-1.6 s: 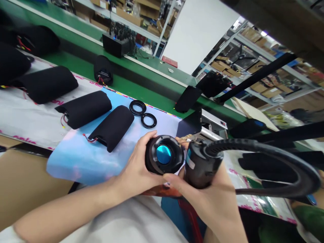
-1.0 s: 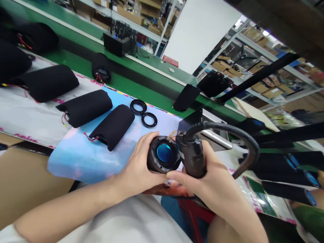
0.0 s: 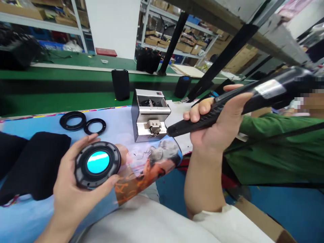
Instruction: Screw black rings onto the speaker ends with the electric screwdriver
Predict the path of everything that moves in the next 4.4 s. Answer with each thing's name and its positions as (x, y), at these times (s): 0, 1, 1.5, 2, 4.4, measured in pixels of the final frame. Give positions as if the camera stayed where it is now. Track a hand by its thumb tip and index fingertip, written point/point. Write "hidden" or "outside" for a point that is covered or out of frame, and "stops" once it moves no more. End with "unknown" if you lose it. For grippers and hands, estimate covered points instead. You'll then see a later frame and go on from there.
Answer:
black speaker with blue end: (98, 164) (125, 149) stops
black plastic ring: (98, 163) (126, 148) stops
left hand: (115, 168)/(89, 136) (135, 154)/(123, 131) (136, 155)/(121, 131) (134, 155)/(122, 132) (144, 163)/(119, 135)

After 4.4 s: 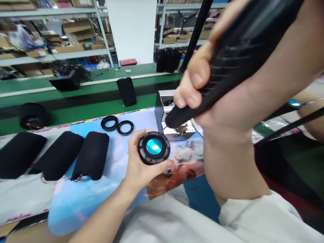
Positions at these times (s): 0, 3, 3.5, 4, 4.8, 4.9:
black speaker with blue end: (154, 147) (77, 101) (78, 107) stops
black speaker with blue end: (127, 91) (127, 91) (118, 89) hidden (118, 166) (118, 165)
black plastic ring: (126, 128) (126, 128) (126, 128) (126, 128) (132, 136) (133, 138)
left hand: (172, 160)/(148, 134) (89, 95)/(80, 93) (113, 82)/(111, 84) (72, 110)/(46, 78) (130, 175)/(105, 152) (129, 175)/(106, 151)

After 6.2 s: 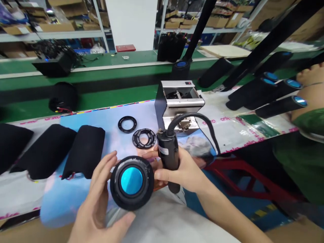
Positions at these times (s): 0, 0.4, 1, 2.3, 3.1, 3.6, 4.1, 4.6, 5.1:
black electric screwdriver: (170, 159) (194, 143) (145, 135) (168, 152) (189, 146) (152, 148) (152, 147) (147, 143) (156, 153)
black speaker with blue end: (132, 182) (129, 194) (121, 164) (120, 160) (126, 158) (128, 159) (129, 159) (127, 161) (130, 160)
black plastic ring: (144, 138) (144, 138) (138, 141) (158, 157) (160, 145) (107, 172) (106, 172) (103, 175) (104, 175)
left hand: (131, 201)/(111, 158) (140, 232)/(134, 157) (135, 185)/(117, 137) (137, 183)/(116, 132) (140, 180)/(123, 139) (141, 185)/(124, 141) (141, 186)/(123, 139) (146, 195)/(122, 134) (151, 186)/(124, 139)
right hand: (149, 176)/(150, 151) (169, 146)/(174, 140) (147, 147)/(145, 129) (170, 165)/(158, 140) (161, 154)/(171, 133) (135, 172)/(139, 142) (135, 169)/(147, 146) (136, 173)/(139, 146) (128, 174)/(140, 142)

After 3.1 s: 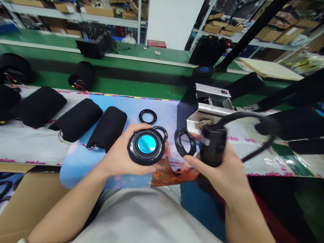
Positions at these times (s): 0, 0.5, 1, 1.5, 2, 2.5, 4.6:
black electric screwdriver: (211, 154) (178, 143) (178, 143) (174, 138) (184, 149) hidden outside
black speaker with blue end: (147, 146) (149, 148) (149, 148) (148, 149) (150, 149) (154, 147) (181, 146)
black plastic ring: (185, 143) (141, 151) (138, 151) (137, 152) (139, 152) (161, 146) (198, 146)
left hand: (157, 170)/(150, 128) (161, 174)/(150, 130) (160, 175)/(149, 128) (166, 184)/(150, 122) (171, 178)/(150, 128) (167, 160)/(157, 128) (191, 160)/(183, 127)
right hand: (180, 153)/(192, 136) (156, 161)/(163, 135) (156, 158)/(170, 141) (156, 162)/(162, 138) (154, 160)/(163, 135) unknown

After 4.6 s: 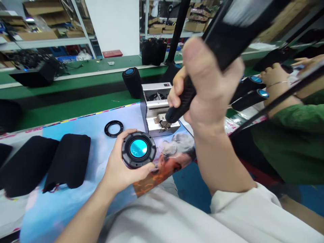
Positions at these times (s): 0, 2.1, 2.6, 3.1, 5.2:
black electric screwdriver: (213, 57) hidden (191, 76) hidden hidden
black speaker with blue end: (139, 150) (135, 150) (138, 149) (137, 150) (49, 94)
black speaker with blue end: (132, 82) (132, 82) (132, 82) (132, 82) (109, 89)
left hand: (150, 159)/(136, 132) (152, 161)/(137, 134) (150, 159)/(135, 132) (153, 162)/(135, 135) (105, 74)/(101, 74)

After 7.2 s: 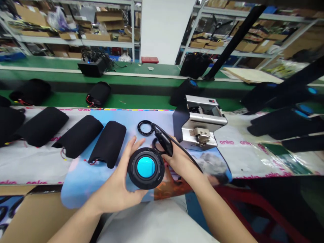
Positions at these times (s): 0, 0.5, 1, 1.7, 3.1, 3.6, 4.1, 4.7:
black electric screwdriver: (163, 140) (159, 142) (195, 136) (174, 143) hidden hidden outside (286, 96)
black speaker with blue end: (146, 168) (136, 163) (147, 157) (152, 155) hidden hidden (151, 152) (176, 148)
black plastic ring: (159, 145) (157, 148) (170, 138) (153, 155) hidden hidden (152, 150) (178, 147)
left hand: (149, 185)/(134, 138) (149, 181)/(132, 141) (159, 178)/(147, 138) (169, 180)/(148, 134) unknown
right hand: (162, 152)/(159, 140) (158, 160)/(155, 140) (170, 151)/(177, 124) (160, 167)/(160, 132) unknown

